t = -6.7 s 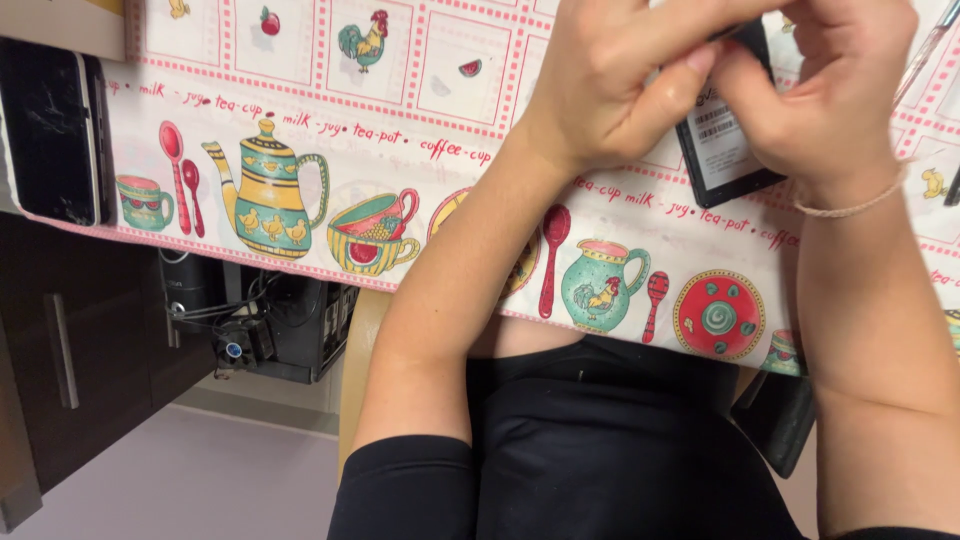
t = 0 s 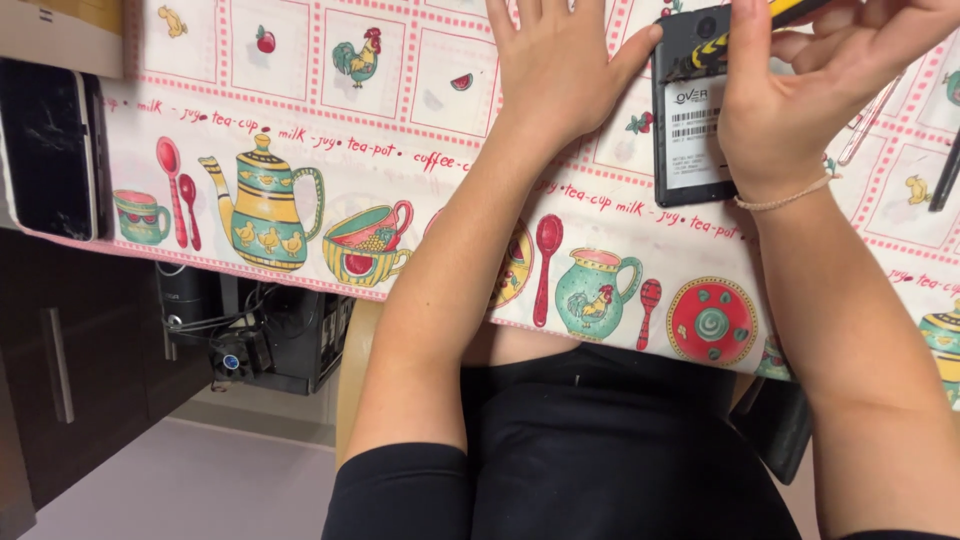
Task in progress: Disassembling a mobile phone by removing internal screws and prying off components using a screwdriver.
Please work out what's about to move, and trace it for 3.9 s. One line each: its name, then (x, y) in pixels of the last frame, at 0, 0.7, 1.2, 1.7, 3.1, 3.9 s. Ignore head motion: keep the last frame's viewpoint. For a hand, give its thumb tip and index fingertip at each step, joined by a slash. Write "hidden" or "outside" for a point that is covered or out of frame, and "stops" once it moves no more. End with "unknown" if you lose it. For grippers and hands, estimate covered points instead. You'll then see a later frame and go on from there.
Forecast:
black and yellow precision screwdriver: (738, 37) (697, 37) (716, 41) (729, 53) (719, 55) (725, 72)
left hand: (656, 29)/outside (662, 31)/outside (661, 77)/(690, 72) (670, 70)/(679, 62) (664, 77)/outside (662, 86)/outside
right hand: outside (712, 57)/outside (704, 64)/(741, 14) (689, 64)/(768, 54) (737, 56)/(791, 17) (734, 68)/(784, 50)

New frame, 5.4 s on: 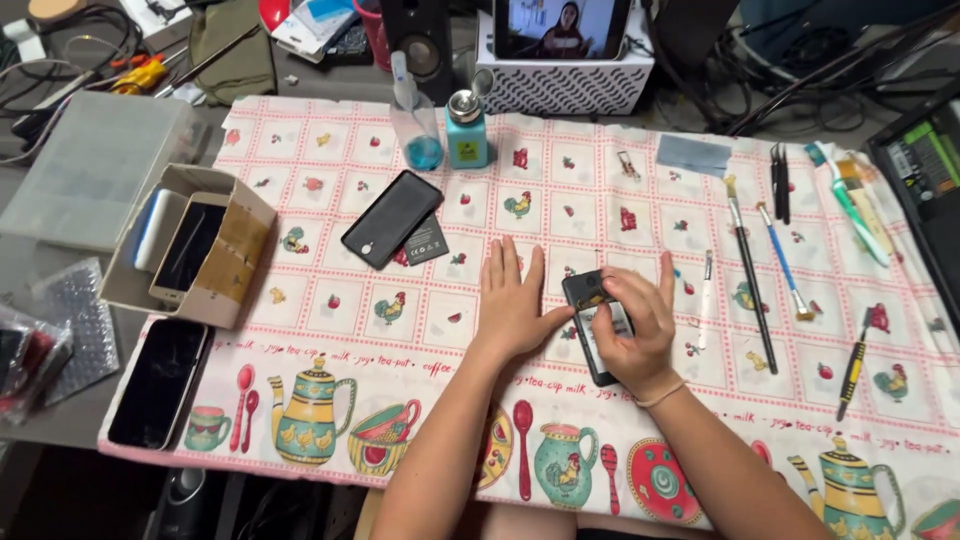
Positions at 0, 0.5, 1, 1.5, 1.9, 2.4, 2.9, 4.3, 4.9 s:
black and yellow precision screwdriver: (605, 295) (600, 295) (593, 288) (608, 288) (619, 283) (614, 286) stops
left hand: (573, 307)/(537, 246) (573, 309)/(537, 245) (573, 309)/(537, 247) (585, 330)/(543, 253) (588, 329)/(539, 255) (585, 328)/(541, 260) (584, 328)/(539, 259) (580, 326)/(568, 299) (579, 328)/(564, 288)
right hand: (605, 301)/(606, 288) (585, 296)/(606, 291) (608, 294)/(616, 275) (598, 293)/(633, 270) (625, 289)/(655, 261) (620, 289)/(648, 264) (597, 295)/(629, 277) (621, 291)/(646, 269) (613, 294)/(635, 276)

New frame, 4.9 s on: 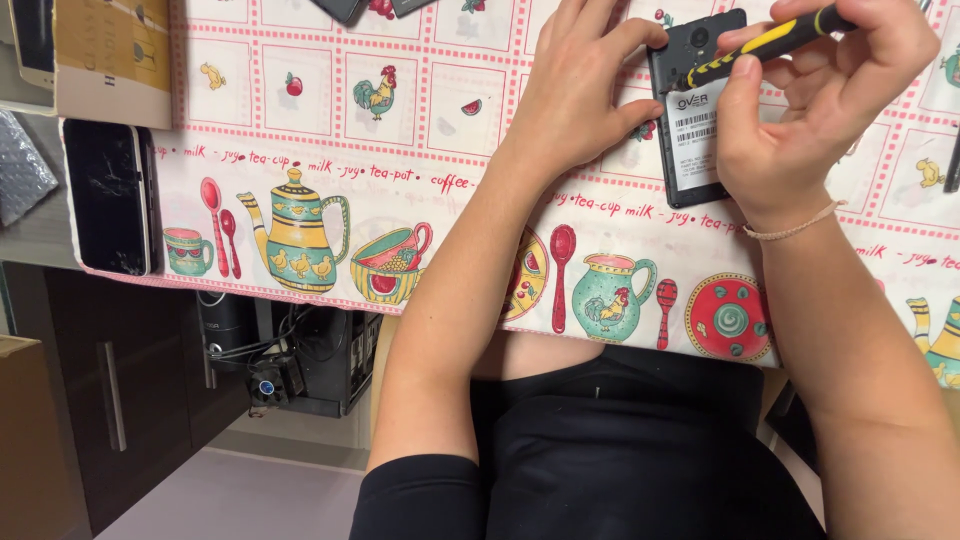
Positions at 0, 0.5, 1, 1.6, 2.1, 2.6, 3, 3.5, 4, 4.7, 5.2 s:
black and yellow precision screwdriver: (763, 46) (755, 51) (742, 59) (747, 48) (745, 62) (741, 56) (729, 52) (767, 36) (764, 38) (742, 52) (739, 43)
left hand: (664, 114)/(654, 44) (666, 110)/(655, 47) (666, 112)/(657, 45) (666, 107)/(661, 91) (666, 97)/(647, 105) (665, 99)/(649, 104) (661, 112)/(656, 77) stops
right hand: (759, 55)/(837, 11) (723, 39)/(810, 15) (787, 69)/(820, 29) (760, 66)/(823, 17) (722, 55)/(805, 27) (742, 75)/(813, 17) (733, 69)/outside (754, 44)/outside (751, 51)/outside (714, 60)/(806, 3) (738, 65)/outside

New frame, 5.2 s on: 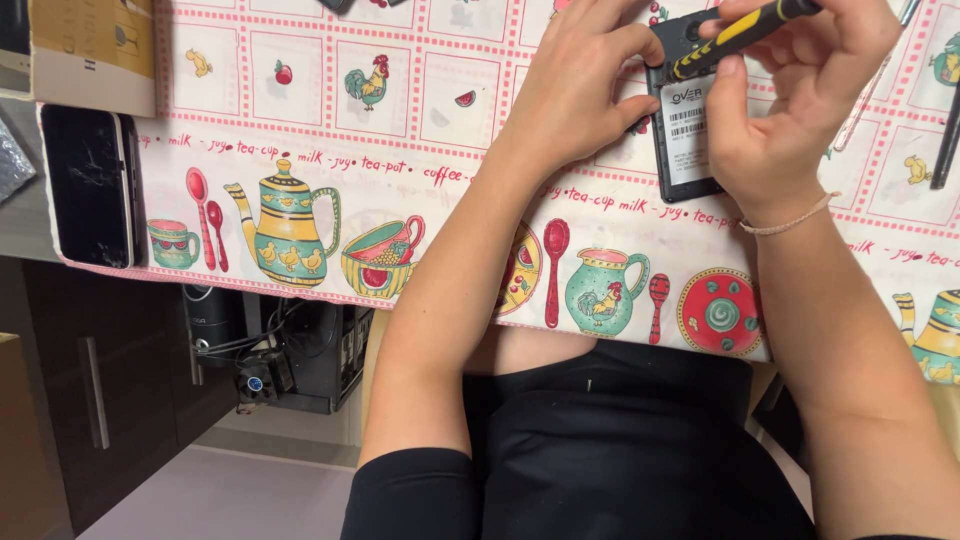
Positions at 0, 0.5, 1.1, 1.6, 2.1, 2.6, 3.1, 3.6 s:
black and yellow precision screwdriver: (737, 35) (739, 37) (735, 44) outside outside outside outside outside
left hand: (657, 108)/(646, 66) (661, 94)/(662, 80) (654, 82)/(649, 93) (655, 68)/(645, 85) (654, 69)/(649, 84) (650, 70)/(648, 87) (632, 91)/(637, 112) (643, 86)/(649, 97)
right hand: (735, 57)/outside (703, 46)/outside (723, 54)/(800, 1) outside outside outside outside outside

